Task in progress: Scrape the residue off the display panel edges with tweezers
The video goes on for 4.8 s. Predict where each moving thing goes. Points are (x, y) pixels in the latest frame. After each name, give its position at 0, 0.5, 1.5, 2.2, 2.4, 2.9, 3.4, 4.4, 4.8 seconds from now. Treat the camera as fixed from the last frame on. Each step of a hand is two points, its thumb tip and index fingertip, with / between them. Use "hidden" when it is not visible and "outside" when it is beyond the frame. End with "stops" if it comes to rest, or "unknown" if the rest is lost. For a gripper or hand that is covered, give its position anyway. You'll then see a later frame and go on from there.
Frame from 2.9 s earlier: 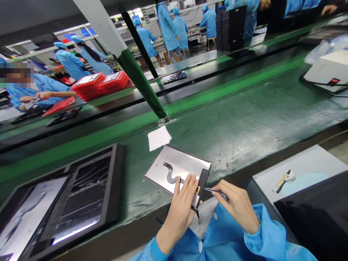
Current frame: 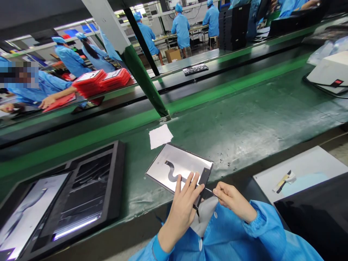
metal tweezers: (213, 191) (215, 192) (215, 191) (216, 191) (215, 190) (215, 190) (215, 190) (215, 191) (220, 202)
left hand: (187, 199)/(204, 185) (187, 199)/(206, 185) (190, 197)/(197, 176) (190, 196)/(197, 176) (190, 196)/(197, 176) (191, 196)/(195, 175) (193, 194)/(194, 174) (196, 192)/(198, 174) (200, 196)/(205, 202)
right hand: (213, 187)/(219, 196) (214, 191)/(217, 200) (214, 190)/(215, 198) (213, 191)/(216, 198) (214, 189)/(214, 196) (213, 189)/(214, 195) (212, 190)/(214, 196) (215, 191)/(214, 196) (217, 203)/(215, 203)

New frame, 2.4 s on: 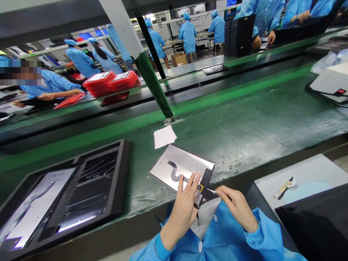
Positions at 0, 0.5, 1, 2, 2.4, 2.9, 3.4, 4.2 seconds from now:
metal tweezers: (216, 192) (216, 192) (216, 192) (216, 193) (221, 203) (229, 190) (220, 194) (219, 192)
left hand: (191, 197)/(199, 177) (192, 196)/(197, 175) (194, 195)/(197, 175) (197, 193)/(200, 174) (202, 197)/(206, 203) (218, 157)/(218, 154) (197, 193)/(204, 178) (198, 194)/(204, 178)
right hand: (216, 191)/(215, 198) (214, 191)/(215, 197) (213, 192)/(215, 198) (216, 193)/(215, 198) (218, 205)/(216, 205) (234, 194)/(228, 192) (220, 195)/(215, 194) (220, 192)/(214, 194)

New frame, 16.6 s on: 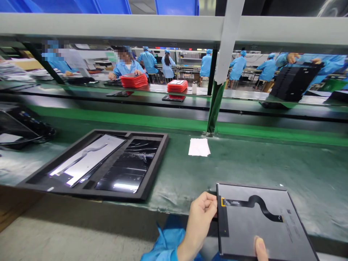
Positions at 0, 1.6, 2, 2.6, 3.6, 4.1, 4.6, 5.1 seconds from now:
silver-backed display panel with flex cable: (262, 221) (256, 215) (228, 203) (211, 193) stops
metal tweezers: hidden hidden hidden (241, 235) (245, 243) (240, 239) (242, 246) (240, 244)
left hand: (223, 198)/(219, 205) (219, 195)/(215, 199) (213, 210)/(214, 210) (217, 222)/(214, 227) (222, 240)/(231, 218) outside (237, 233)/(238, 234) (237, 232)/(235, 232)

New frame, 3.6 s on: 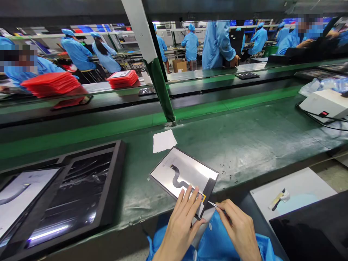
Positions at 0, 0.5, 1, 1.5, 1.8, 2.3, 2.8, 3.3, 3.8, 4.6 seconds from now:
metal tweezers: (219, 208) (215, 207) (217, 211) (216, 211) (217, 213) (216, 213) (216, 213) (215, 212) (214, 211) (212, 213)
left hand: (202, 215)/(204, 195) (216, 252)/(217, 255) (211, 204)/(215, 203) (211, 203)/(213, 202) (214, 207)/(214, 205) (215, 211)/(215, 203) (215, 209)/(217, 204) (216, 211)/(215, 205) (215, 211)/(214, 205) (212, 209)/(214, 208)
right hand: (220, 208)/(214, 211) (214, 205)/(220, 216) (214, 206)/(216, 215) (217, 214)/(219, 221) (218, 208)/(218, 222) (219, 210)/(224, 223) (219, 213)/(219, 224) (217, 216)/(221, 228) (219, 216)/(222, 229) (216, 214)/(218, 224)

